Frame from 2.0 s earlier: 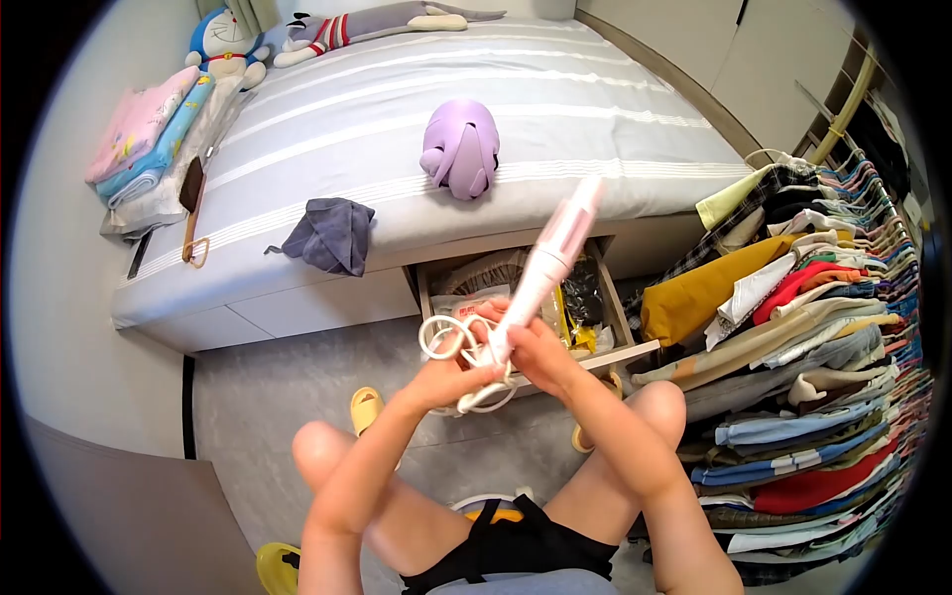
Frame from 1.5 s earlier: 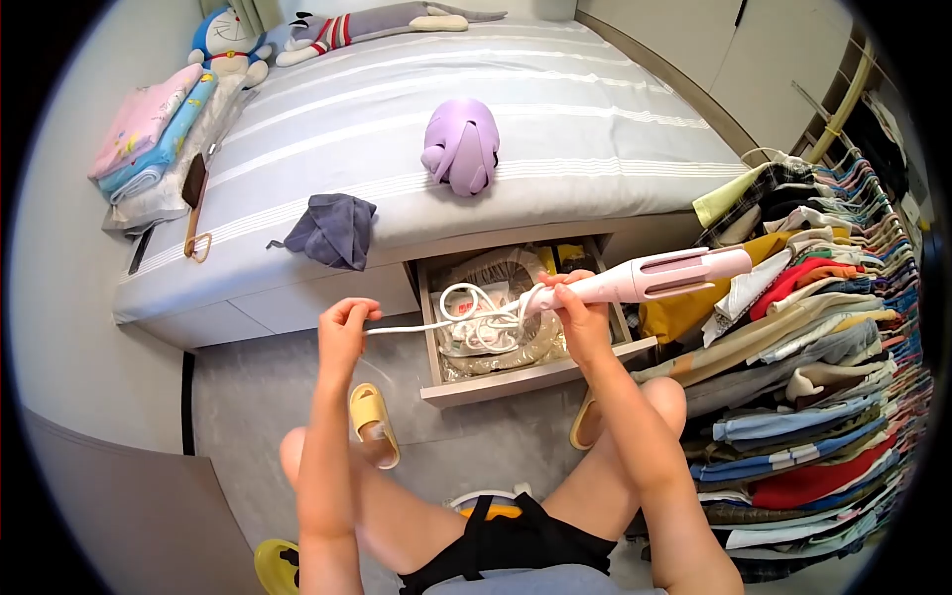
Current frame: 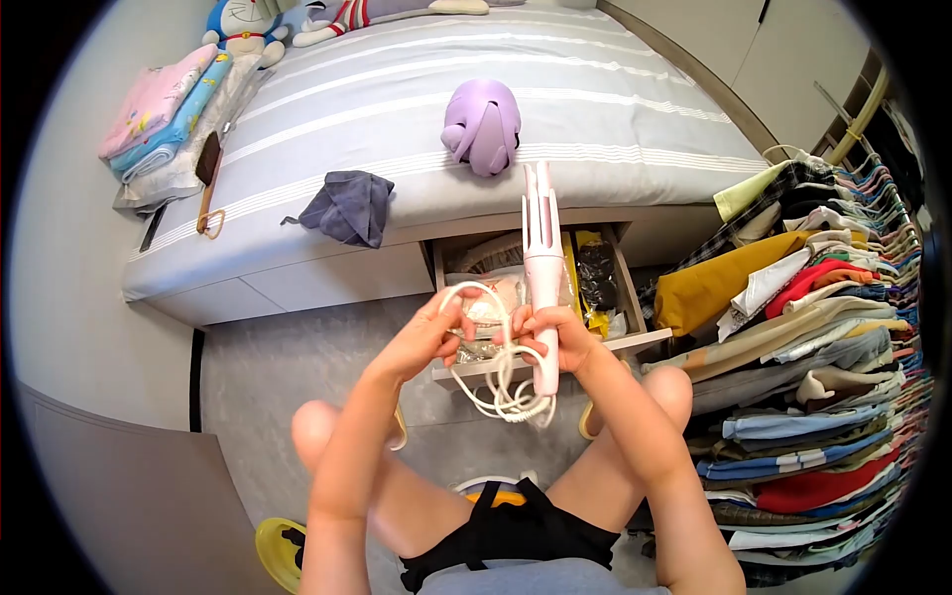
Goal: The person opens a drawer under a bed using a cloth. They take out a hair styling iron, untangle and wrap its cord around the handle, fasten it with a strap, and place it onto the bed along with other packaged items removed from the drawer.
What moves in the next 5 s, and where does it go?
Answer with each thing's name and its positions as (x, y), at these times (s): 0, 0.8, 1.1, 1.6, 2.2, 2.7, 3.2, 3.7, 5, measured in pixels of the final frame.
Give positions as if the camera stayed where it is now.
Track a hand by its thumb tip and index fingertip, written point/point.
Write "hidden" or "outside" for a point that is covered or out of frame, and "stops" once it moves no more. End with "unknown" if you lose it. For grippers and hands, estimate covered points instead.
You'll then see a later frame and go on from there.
pink hair curling iron with white cord: (544, 274) (595, 288) (582, 293) (620, 257) (526, 276) (547, 285) (562, 291) (562, 280) (659, 262)
left hand: (458, 295)/(477, 304) (518, 369)/(494, 339) (523, 361)/(524, 347) (454, 313)/(448, 311) (442, 295)/(438, 295) (438, 297)/(423, 297) (495, 352)/(504, 343) (487, 349)/(484, 327) (334, 277)/(341, 266)
right hand: (533, 326)/(516, 326) (583, 289)/(588, 284) (572, 294)/(571, 288) (592, 265)/(580, 261) (508, 326)/(502, 325) (523, 321)/(491, 318) (536, 308)/(507, 290) (532, 337)/(523, 330) (659, 266)/(648, 260)

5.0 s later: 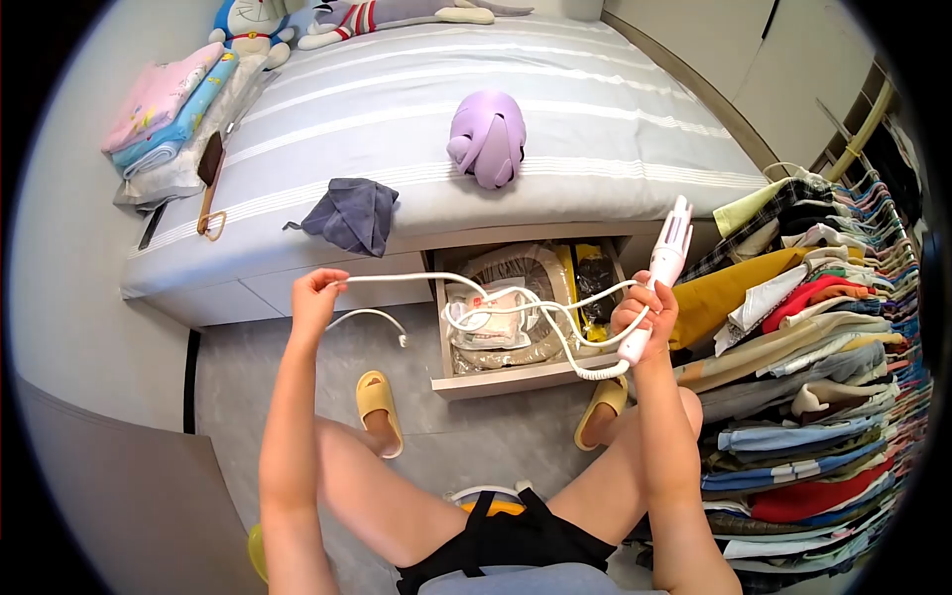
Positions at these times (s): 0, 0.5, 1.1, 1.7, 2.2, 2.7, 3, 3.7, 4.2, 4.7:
pink hair curling iron with white cord: (660, 278) (623, 281) (647, 287) (640, 290) (640, 287) (617, 293) (572, 313) (554, 321) (531, 320) (534, 313)
left hand: (336, 284)/(345, 274) (462, 339)/(466, 319) (414, 273)/(414, 292) (397, 299)/(406, 280) (452, 394)/(460, 370) (367, 279)/(350, 261) (420, 315)/(396, 286) (413, 294)/(413, 301) (509, 390)/(519, 342) (502, 375)/(486, 367)
right hand: (661, 282)/(650, 276) (627, 286)/(620, 284) (650, 274)/(648, 268) (617, 290)/(609, 286) (625, 294)/(612, 264) (602, 312)/(587, 306) (564, 354)/(546, 354) (545, 364)/(526, 365) (528, 362)/(512, 358) (527, 362)/(519, 361)

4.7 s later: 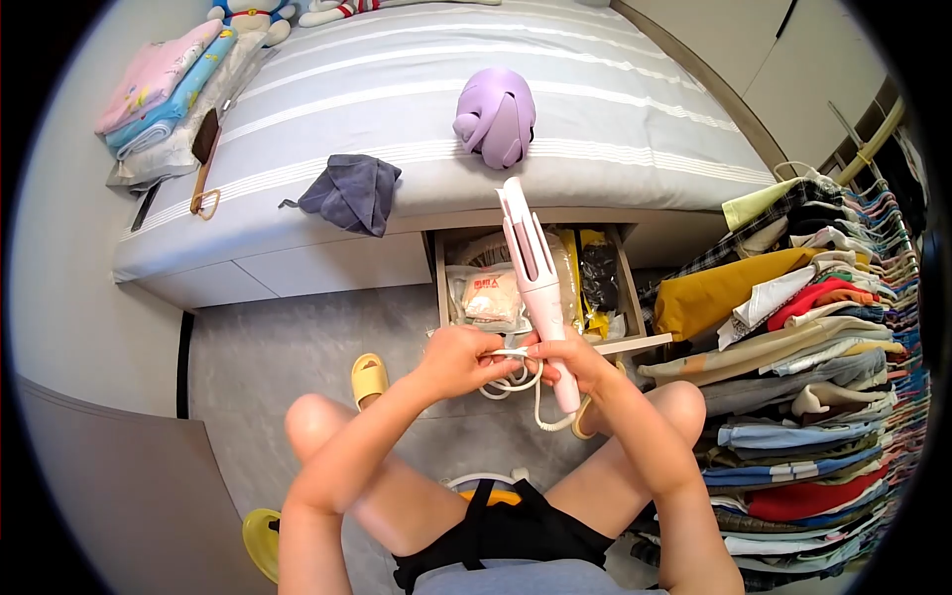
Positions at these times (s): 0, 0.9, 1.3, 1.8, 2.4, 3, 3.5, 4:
pink hair curling iron with white cord: (543, 300) (608, 275) (559, 280) (573, 272) (596, 272) (592, 263) (542, 284) (547, 281)
left hand: (508, 364)/(491, 355) (459, 304)/(463, 323) (483, 311)/(477, 314) (437, 299)/(438, 330) (442, 338)/(434, 353) (425, 337)/(421, 357) (469, 340)/(476, 341) (478, 327)/(472, 331)
right hand: (534, 351)/(525, 349) (578, 300)/(572, 288) (530, 336)/(503, 317) (555, 300)/(544, 298) (552, 310)/(554, 272) (557, 288)/(563, 286) (514, 326)/(513, 305) (515, 326)/(522, 315)

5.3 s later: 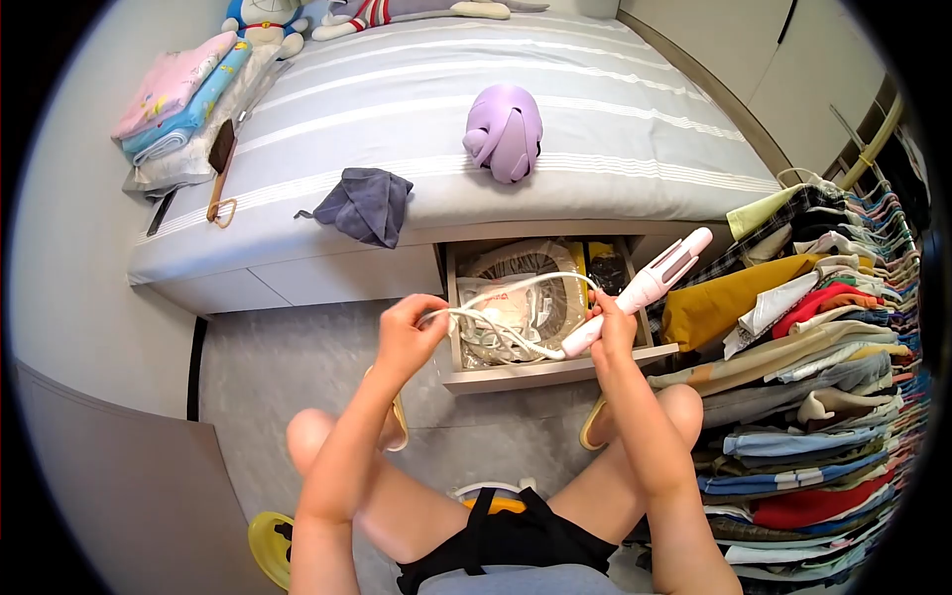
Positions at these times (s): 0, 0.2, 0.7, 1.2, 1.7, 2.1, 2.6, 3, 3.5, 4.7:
pink hair curling iron with white cord: (635, 295) (639, 293) (623, 281) (616, 282) (566, 294) (582, 281) (602, 288) (614, 288) (676, 279) (575, 261)
left hand: (446, 313)/(444, 303) (445, 320)/(434, 309) (493, 332)/(484, 310) (509, 312)/(501, 308) (499, 309)/(509, 323) (453, 279)/(461, 302) (381, 314)/(365, 322) (522, 360)/(522, 368) (368, 257)/(360, 292) (487, 389)/(475, 382)
right hand: (598, 289)/(605, 296) (601, 291)/(606, 297) (590, 295)/(596, 296) (581, 302)/(586, 304) (539, 330)/(538, 329) (553, 317)/(554, 314) (579, 313)/(578, 308) (600, 305)/(596, 302) (647, 281)/(651, 275) (562, 277)/(552, 283)

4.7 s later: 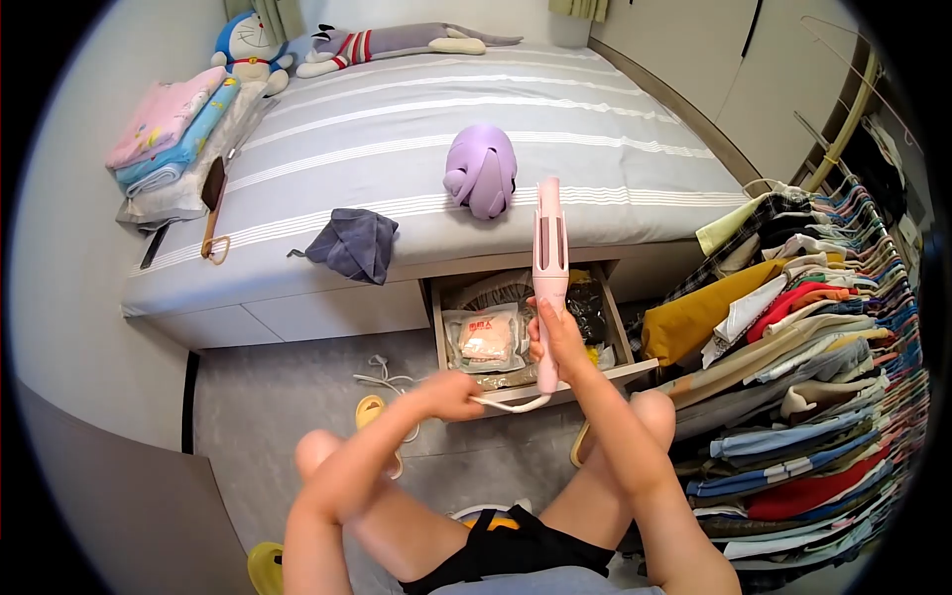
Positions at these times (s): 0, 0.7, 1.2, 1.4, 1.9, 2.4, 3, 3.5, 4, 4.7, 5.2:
pink hair curling iron with white cord: (550, 289) (512, 368) (536, 318) (537, 321) (514, 373) (518, 340) (518, 380) (496, 355) (551, 301) (476, 349) (496, 362)
left hand: (475, 411)/(464, 405) (374, 323)/(370, 332) (449, 357)/(448, 363) (465, 387)/(463, 383) (405, 339)/(409, 330) (484, 404)/(472, 403) (442, 386)/(421, 377) (477, 376)/(472, 363) (460, 375)/(454, 367) (465, 356)/(471, 375) (455, 374)/(439, 368)
right hand: (539, 304)/(530, 310) (536, 372)/(530, 357) (540, 344)/(550, 319) (554, 338)/(555, 323) (540, 365)/(530, 357) (535, 360)/(533, 340) (544, 375)/(532, 364) (508, 410)/(501, 382) (568, 329)/(572, 318) (493, 391)/(489, 363) (523, 364)/(520, 359)

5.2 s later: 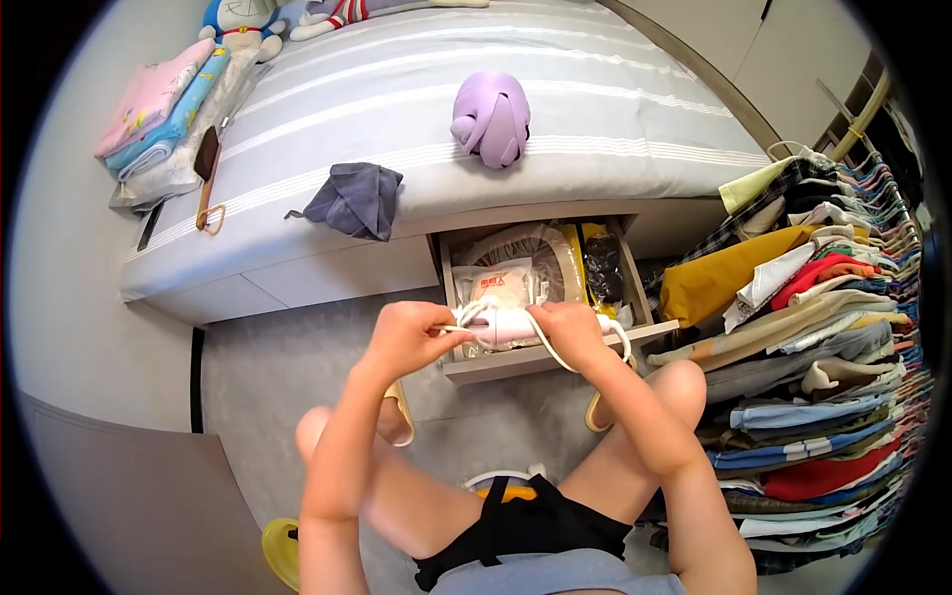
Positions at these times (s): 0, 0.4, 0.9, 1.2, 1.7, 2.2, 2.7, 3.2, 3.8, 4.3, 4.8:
pink hair curling iron with white cord: (513, 323) (499, 307) (513, 324) (483, 376) (514, 294) (536, 311) (508, 331) (532, 295) (490, 386) (519, 289) (495, 286)
left hand: (469, 337)/(451, 331) (446, 308)/(440, 337) (455, 325)/(442, 322) (440, 326)/(419, 322) (492, 355)/(490, 347) (486, 338)/(483, 343) (486, 348)/(488, 337) (525, 346)/(512, 345) (478, 344)/(485, 344) (525, 339)/(529, 333) (505, 312)/(512, 326)
right hand: (542, 324)/(538, 318) (513, 355)/(512, 328) (545, 323)/(546, 320) (521, 369)/(507, 354) (528, 334)/(533, 311) (571, 315)/(568, 311) (535, 362)/(533, 335) (557, 324)/(559, 312) (533, 396)/(513, 370) (527, 341)/(533, 316) (516, 338)/(520, 302)

